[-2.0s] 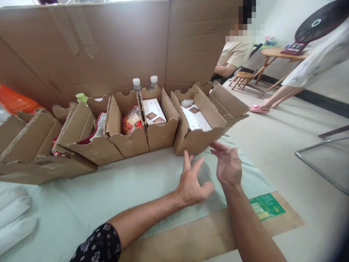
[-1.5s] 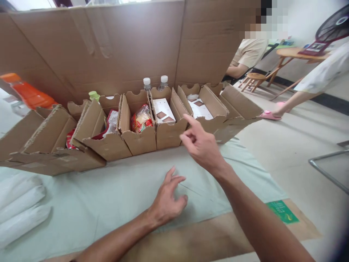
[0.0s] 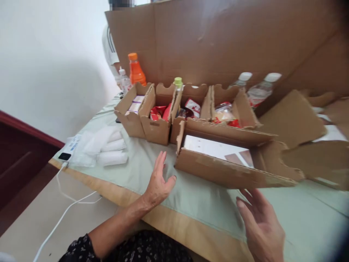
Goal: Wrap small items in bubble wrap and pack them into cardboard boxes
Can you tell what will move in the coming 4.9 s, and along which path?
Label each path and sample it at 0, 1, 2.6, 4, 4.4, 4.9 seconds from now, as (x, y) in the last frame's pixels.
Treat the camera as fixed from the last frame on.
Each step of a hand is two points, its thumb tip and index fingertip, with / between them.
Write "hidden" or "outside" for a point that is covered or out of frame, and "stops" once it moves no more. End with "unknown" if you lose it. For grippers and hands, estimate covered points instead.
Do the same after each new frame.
cardboard box with white package: (226, 156) (217, 156) stops
bubble wrap strip: (113, 158) (118, 159) (229, 224) (197, 204) (202, 219) (214, 224)
left hand: (170, 175)/(164, 153) (114, 162)/(115, 161) (150, 198)/(149, 201) (159, 187)/(159, 186) (169, 223)/(172, 208) (182, 230)/(189, 218)
right hand: (235, 199)/(247, 185) (199, 207)/(199, 201) (344, 243)/(330, 232) (252, 219)/(252, 221) (207, 248)/(215, 222) (198, 245)/(192, 234)

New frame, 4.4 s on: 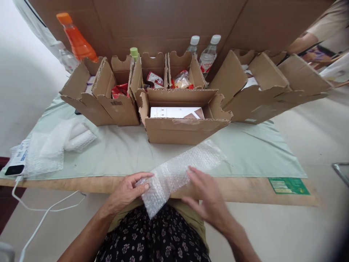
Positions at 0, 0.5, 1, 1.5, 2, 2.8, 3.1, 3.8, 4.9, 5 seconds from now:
bubble wrap strip: (180, 173) (189, 173) (194, 176) (195, 174) (193, 174) (196, 170) (192, 173) (187, 169) (259, 98) (228, 104)
left hand: (151, 184)/(154, 174) (164, 185)/(168, 175) (173, 183)/(177, 168) (178, 181)/(185, 169) (175, 192)/(183, 185) (186, 188)/(190, 173) (181, 176)/(184, 175) (183, 175)/(180, 167) (170, 144)/(172, 122) (164, 128)/(169, 111)
right hand: (184, 189)/(186, 169) (178, 190)/(173, 185) (193, 206)/(197, 190) (184, 200)/(184, 184) (187, 195)/(182, 190) (197, 189)/(193, 182) (195, 184)/(191, 177) (192, 179)/(190, 173) (255, 105)/(270, 85) (236, 102)/(241, 90)

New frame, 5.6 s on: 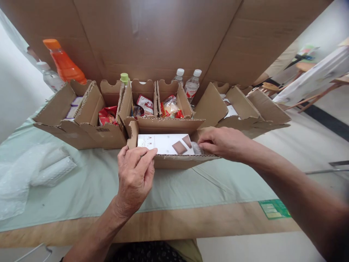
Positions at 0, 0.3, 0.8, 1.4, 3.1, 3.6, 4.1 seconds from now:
cardboard box with white package: (172, 145) (171, 145) (172, 145) (177, 147) (202, 157) (207, 151) (212, 141)
left hand: (149, 159)/(158, 152) (149, 159)/(158, 151) (141, 162)/(129, 143) (141, 178)/(128, 153) (184, 220)/(174, 184) (206, 238)/(202, 191) (213, 217)/(212, 177)
right hand: (204, 145)/(202, 149) (200, 141)/(198, 145) (204, 164)/(204, 153) (204, 171)/(200, 163) (243, 156)/(228, 143) unknown

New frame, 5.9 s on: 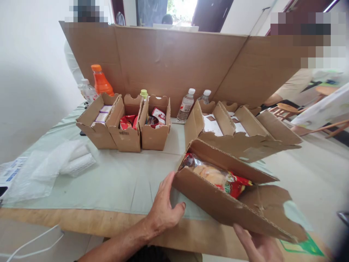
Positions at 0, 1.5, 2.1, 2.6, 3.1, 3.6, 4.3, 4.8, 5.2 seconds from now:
cardboard box with rice cracker bag: (226, 189) (178, 151) stops
bubble wrap strip: (78, 164) (95, 161) (144, 192) (153, 215) (166, 197) (148, 197) (156, 200) (161, 192) (163, 193)
left hand: (179, 206)/(172, 174) (93, 169)/(93, 165) (142, 189)/(143, 187) (135, 215)/(151, 209) (128, 190)/(130, 191) (117, 169)/(116, 161) (119, 169)/(119, 164) (149, 196)/(152, 180) (126, 190)/(124, 175)

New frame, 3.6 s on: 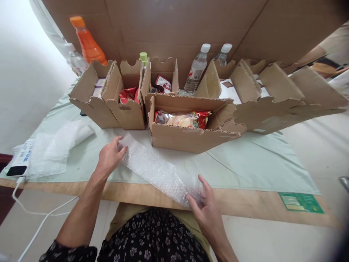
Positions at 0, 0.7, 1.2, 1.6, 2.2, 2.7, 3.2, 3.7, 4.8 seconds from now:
bubble wrap strip: (158, 171) (166, 173) (170, 166) (172, 167) (163, 184) (142, 177) (136, 162) (141, 168) (143, 169)
left hand: (125, 147)/(122, 139) (126, 147)/(126, 142) (159, 170)/(161, 155) (136, 165)/(132, 152) (121, 153)/(123, 149) (132, 187)/(137, 166) (133, 173)/(128, 156) (136, 184)/(140, 177) (133, 182)/(132, 171)
right hand: (189, 193)/(197, 176) (199, 196)/(194, 199) (169, 171)/(164, 159) (229, 181)/(231, 169) (189, 200)/(192, 179) (160, 189)/(163, 168) (160, 182)/(148, 176) (152, 178)/(147, 171) (149, 175)/(145, 169)

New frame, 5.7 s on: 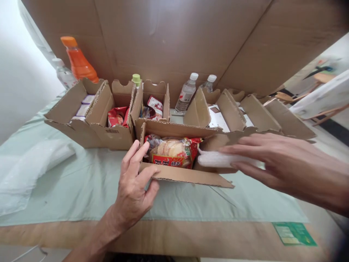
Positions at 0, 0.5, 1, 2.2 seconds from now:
cardboard box with rice cracker bag: (183, 153) (182, 153) (177, 151) (178, 170)
bubble wrap strip: (221, 159) (195, 162) (199, 165) (207, 193)
left hand: (150, 172)/(161, 169) (150, 174)/(161, 168) (150, 172)/(152, 159) (148, 202)/(134, 173)
right hand: (224, 160)/(220, 154) (201, 158)/(191, 161) (205, 152)/(201, 151) (211, 223)/(214, 205)

